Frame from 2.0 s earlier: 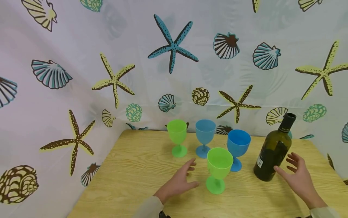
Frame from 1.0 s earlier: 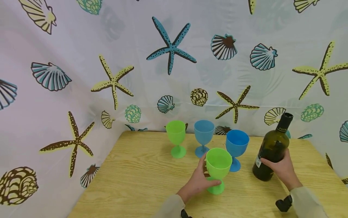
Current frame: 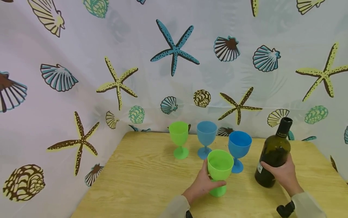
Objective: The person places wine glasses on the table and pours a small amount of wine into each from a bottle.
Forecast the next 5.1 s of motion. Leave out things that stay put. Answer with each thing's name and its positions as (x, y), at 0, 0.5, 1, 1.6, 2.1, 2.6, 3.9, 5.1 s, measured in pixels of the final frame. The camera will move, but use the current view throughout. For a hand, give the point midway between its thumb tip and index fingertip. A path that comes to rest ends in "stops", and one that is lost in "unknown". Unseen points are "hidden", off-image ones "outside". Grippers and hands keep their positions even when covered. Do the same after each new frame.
dark green wine bottle: (273, 156) (272, 163) (269, 165) (264, 170) (266, 171) (271, 171) (277, 165) (278, 163)
left hand: (206, 160) (205, 162) (205, 162) (203, 162) (202, 164) (202, 164) (202, 164) (198, 158)
right hand: (252, 148) (249, 157) (249, 161) (247, 166) (249, 165) (252, 164) (256, 161) (256, 159)

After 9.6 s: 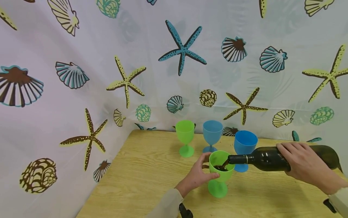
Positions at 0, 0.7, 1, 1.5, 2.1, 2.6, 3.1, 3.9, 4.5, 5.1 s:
dark green wine bottle: (283, 159) (283, 159) (283, 159) (283, 159) (283, 159) (283, 162) (278, 167) (277, 173) (276, 174) (279, 169)
right hand: (260, 155) (260, 155) (260, 154) (260, 155) (260, 155) (260, 158) (256, 162) (257, 167) (256, 168) (260, 166)

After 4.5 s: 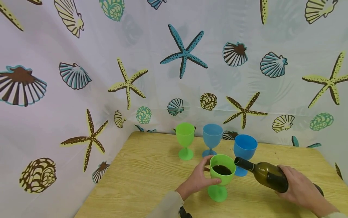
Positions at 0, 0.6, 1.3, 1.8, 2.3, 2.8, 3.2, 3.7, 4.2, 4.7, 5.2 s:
green plastic goblet: (221, 176) (221, 176) (213, 172) (195, 166) (178, 161) (165, 154) (159, 149) (156, 146) stops
dark green wine bottle: (276, 178) (279, 174) (284, 171) (286, 171) (287, 169) (285, 166) stops
left hand: (205, 159) (206, 160) (199, 156) (183, 151) (166, 146) (155, 140) (150, 136) (148, 134) (144, 134) (152, 130) (173, 133)
right hand: (256, 172) (259, 170) (260, 166) (263, 164) (264, 163) (262, 159) stops

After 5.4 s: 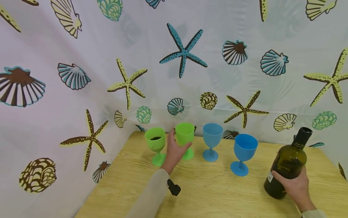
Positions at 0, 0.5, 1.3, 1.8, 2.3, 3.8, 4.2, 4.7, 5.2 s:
green plastic goblet: (185, 140) (185, 140) (187, 141) (188, 145) (190, 151) (205, 166) (207, 167) (212, 170) (214, 171)
dark green wine bottle: (287, 166) (287, 166) (287, 166) (287, 166) (287, 166) (277, 168) (270, 168) (264, 169) (265, 171)
left hand: (172, 132) (171, 129) (176, 131) (176, 134) (179, 139) (190, 151) (193, 152) (196, 154) (198, 154)
right hand: (263, 157) (263, 158) (263, 157) (263, 157) (262, 157) (255, 162) (251, 164) (247, 166) (248, 165)

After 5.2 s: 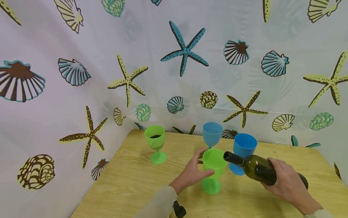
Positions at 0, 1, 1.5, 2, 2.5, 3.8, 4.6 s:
dark green wine bottle: (264, 171) (271, 165) (273, 163) (274, 161) (274, 160) stops
right hand: (247, 164) (251, 159) (252, 158) (253, 157) stops

